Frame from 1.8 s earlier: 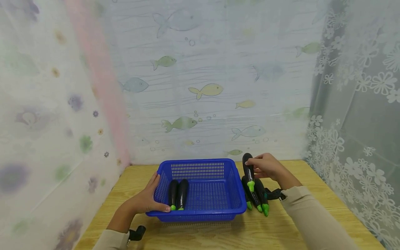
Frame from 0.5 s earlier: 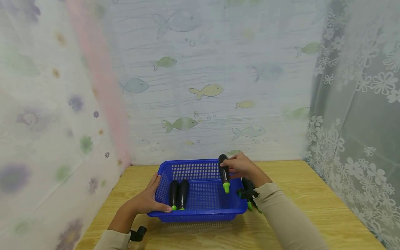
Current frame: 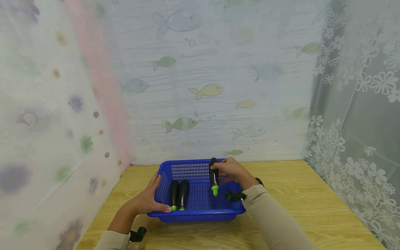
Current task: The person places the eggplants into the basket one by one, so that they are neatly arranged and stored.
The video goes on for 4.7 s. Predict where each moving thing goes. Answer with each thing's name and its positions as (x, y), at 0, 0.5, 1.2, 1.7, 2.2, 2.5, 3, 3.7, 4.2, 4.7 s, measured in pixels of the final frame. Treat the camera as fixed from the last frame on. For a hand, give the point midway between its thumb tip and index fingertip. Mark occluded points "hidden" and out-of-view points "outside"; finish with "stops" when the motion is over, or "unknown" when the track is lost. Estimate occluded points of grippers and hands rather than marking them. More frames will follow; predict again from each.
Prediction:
dark purple eggplant with green stem: (214, 176) (207, 180) (204, 187) (202, 189) (199, 190) (200, 190) (201, 191) (198, 192) (196, 195) (193, 197)
left hand: (164, 188) (163, 188) (164, 187) (161, 182) (159, 182) (159, 183) (160, 178) (159, 178) (158, 181) (158, 183)
right hand: (212, 168) (204, 172) (202, 178) (200, 181) (198, 182) (199, 182) (200, 183) (197, 187) (195, 190) (193, 191)

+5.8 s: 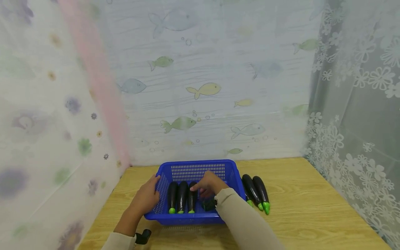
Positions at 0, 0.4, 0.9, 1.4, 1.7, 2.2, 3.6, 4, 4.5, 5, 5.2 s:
right hand: (193, 188) (194, 186) (201, 180) (208, 175) (215, 171) (230, 167) (261, 175) (260, 180) stops

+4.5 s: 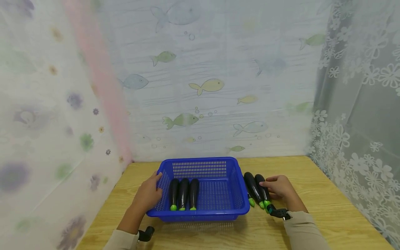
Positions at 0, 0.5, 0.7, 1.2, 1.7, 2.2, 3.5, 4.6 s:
dark purple eggplant with green stem: (263, 192) (264, 191) (264, 190) (262, 184) (261, 178) (258, 172) (238, 170) (220, 176)
right hand: (262, 181) (262, 181) (263, 180) (262, 174) (261, 167) (258, 159) (237, 158) (219, 164)

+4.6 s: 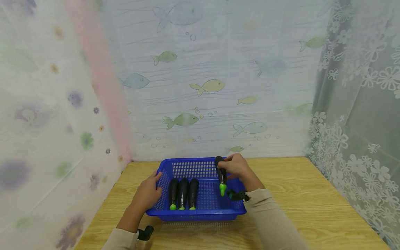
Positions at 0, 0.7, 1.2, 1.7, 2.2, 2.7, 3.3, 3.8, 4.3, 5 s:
dark purple eggplant with green stem: (221, 175) (214, 181) (213, 188) (209, 191) (205, 192) stops
right hand: (219, 164) (211, 172) (210, 177) (209, 179) (205, 183) (204, 185) (204, 185) (206, 184) (207, 180) (213, 167)

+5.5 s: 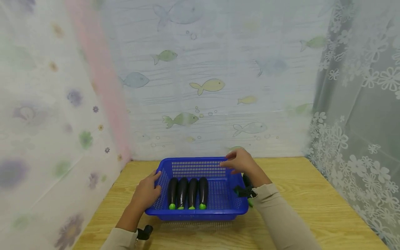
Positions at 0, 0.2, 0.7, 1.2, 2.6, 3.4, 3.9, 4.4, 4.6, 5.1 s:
dark purple eggplant with green stem: (249, 185) (249, 185) (249, 185) (249, 185) (253, 189) (254, 183) (254, 178) (252, 169) (251, 166) (244, 164)
right hand: (222, 161) (228, 160) (239, 162) (247, 169) (250, 179) (252, 173) (252, 167) (251, 158) (250, 154) (243, 152)

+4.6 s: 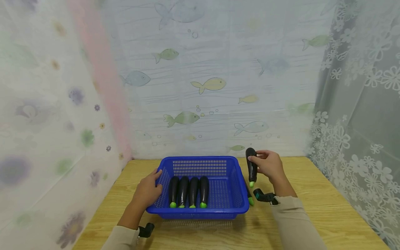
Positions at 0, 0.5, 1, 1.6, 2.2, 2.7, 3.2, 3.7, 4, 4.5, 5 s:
dark purple eggplant with green stem: (252, 165) (245, 163) (234, 165) (223, 171) (218, 176) (217, 178) (215, 183) (214, 187) (214, 189) stops
right hand: (251, 154) (244, 151) (232, 153) (221, 159) (216, 164) (216, 167) (213, 173) (212, 177) (212, 179) (212, 181) (212, 182)

